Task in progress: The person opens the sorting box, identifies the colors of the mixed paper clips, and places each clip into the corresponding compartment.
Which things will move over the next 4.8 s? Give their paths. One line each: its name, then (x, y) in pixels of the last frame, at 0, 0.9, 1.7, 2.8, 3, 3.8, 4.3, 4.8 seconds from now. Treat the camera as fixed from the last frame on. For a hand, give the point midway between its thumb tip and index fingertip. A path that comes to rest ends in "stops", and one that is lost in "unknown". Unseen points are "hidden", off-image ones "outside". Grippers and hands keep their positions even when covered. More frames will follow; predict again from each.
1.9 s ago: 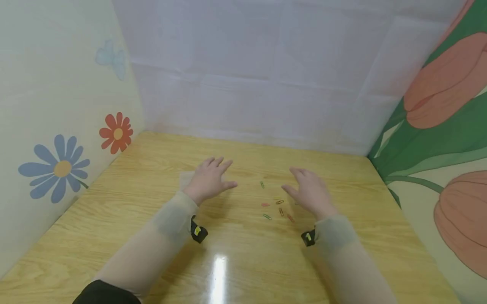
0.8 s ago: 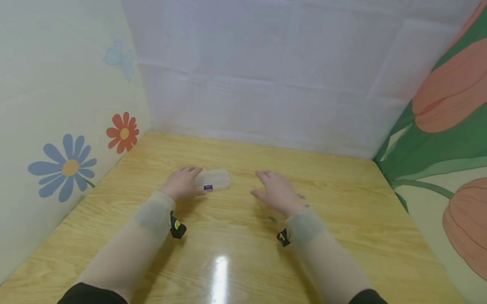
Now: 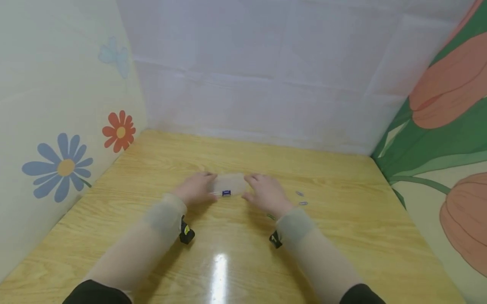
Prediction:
clear plastic sorting box with blue latch: (228, 185) (241, 198) stops
left hand: (209, 186) (226, 198) stops
right hand: (235, 186) (236, 202) (236, 204) (238, 204) (238, 205) (234, 206) (234, 213) (242, 202)

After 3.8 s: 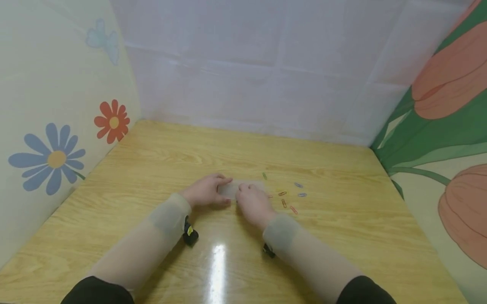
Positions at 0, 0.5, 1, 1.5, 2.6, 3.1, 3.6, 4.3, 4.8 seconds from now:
left hand: (223, 190) (223, 191) (224, 191) (223, 191) (218, 189) (216, 184) (214, 182) (217, 189) (218, 190)
right hand: (232, 199) (232, 206) (240, 195) (244, 196) (244, 189) (246, 175) (251, 164) (247, 164) (246, 176)

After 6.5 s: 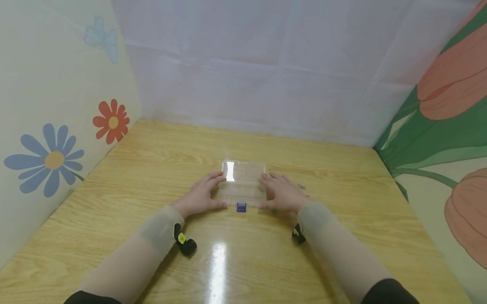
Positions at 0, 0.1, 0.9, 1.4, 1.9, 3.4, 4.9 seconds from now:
brown paper clip: hidden hidden hidden (286, 203) (283, 202) hidden (259, 187)
right hand: (250, 191) (250, 191) (276, 198) (278, 206) (276, 204) (276, 199) (253, 191)

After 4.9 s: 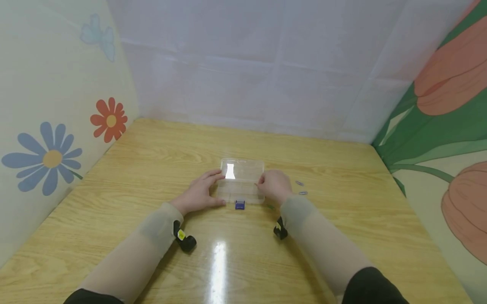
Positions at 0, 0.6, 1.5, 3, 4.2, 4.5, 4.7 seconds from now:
brown paper clip: hidden hidden (282, 191) (277, 185) (256, 186) stops
right hand: (251, 188) (258, 183) (276, 192) (267, 186) (247, 188) stops

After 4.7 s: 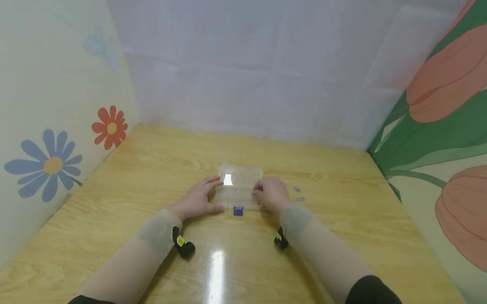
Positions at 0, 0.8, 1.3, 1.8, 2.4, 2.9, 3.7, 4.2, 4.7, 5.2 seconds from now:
blue paper clip: (301, 199) (301, 199) (299, 200) (299, 201) (281, 194) (257, 196) (253, 202) stops
right hand: (245, 194) (289, 188) (291, 201) (291, 202) (272, 193) (249, 197) (244, 203) (246, 201) (265, 188) (287, 185)

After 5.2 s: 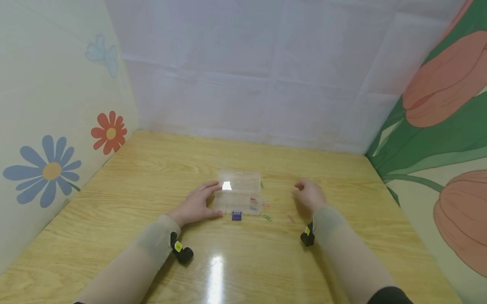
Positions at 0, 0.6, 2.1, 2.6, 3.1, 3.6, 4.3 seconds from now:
blue paper clip: hidden (295, 194) (284, 193) (253, 200) (252, 205) stops
right hand: (286, 189) (286, 194) (274, 194) (247, 202) (244, 207) (244, 207) (265, 197)

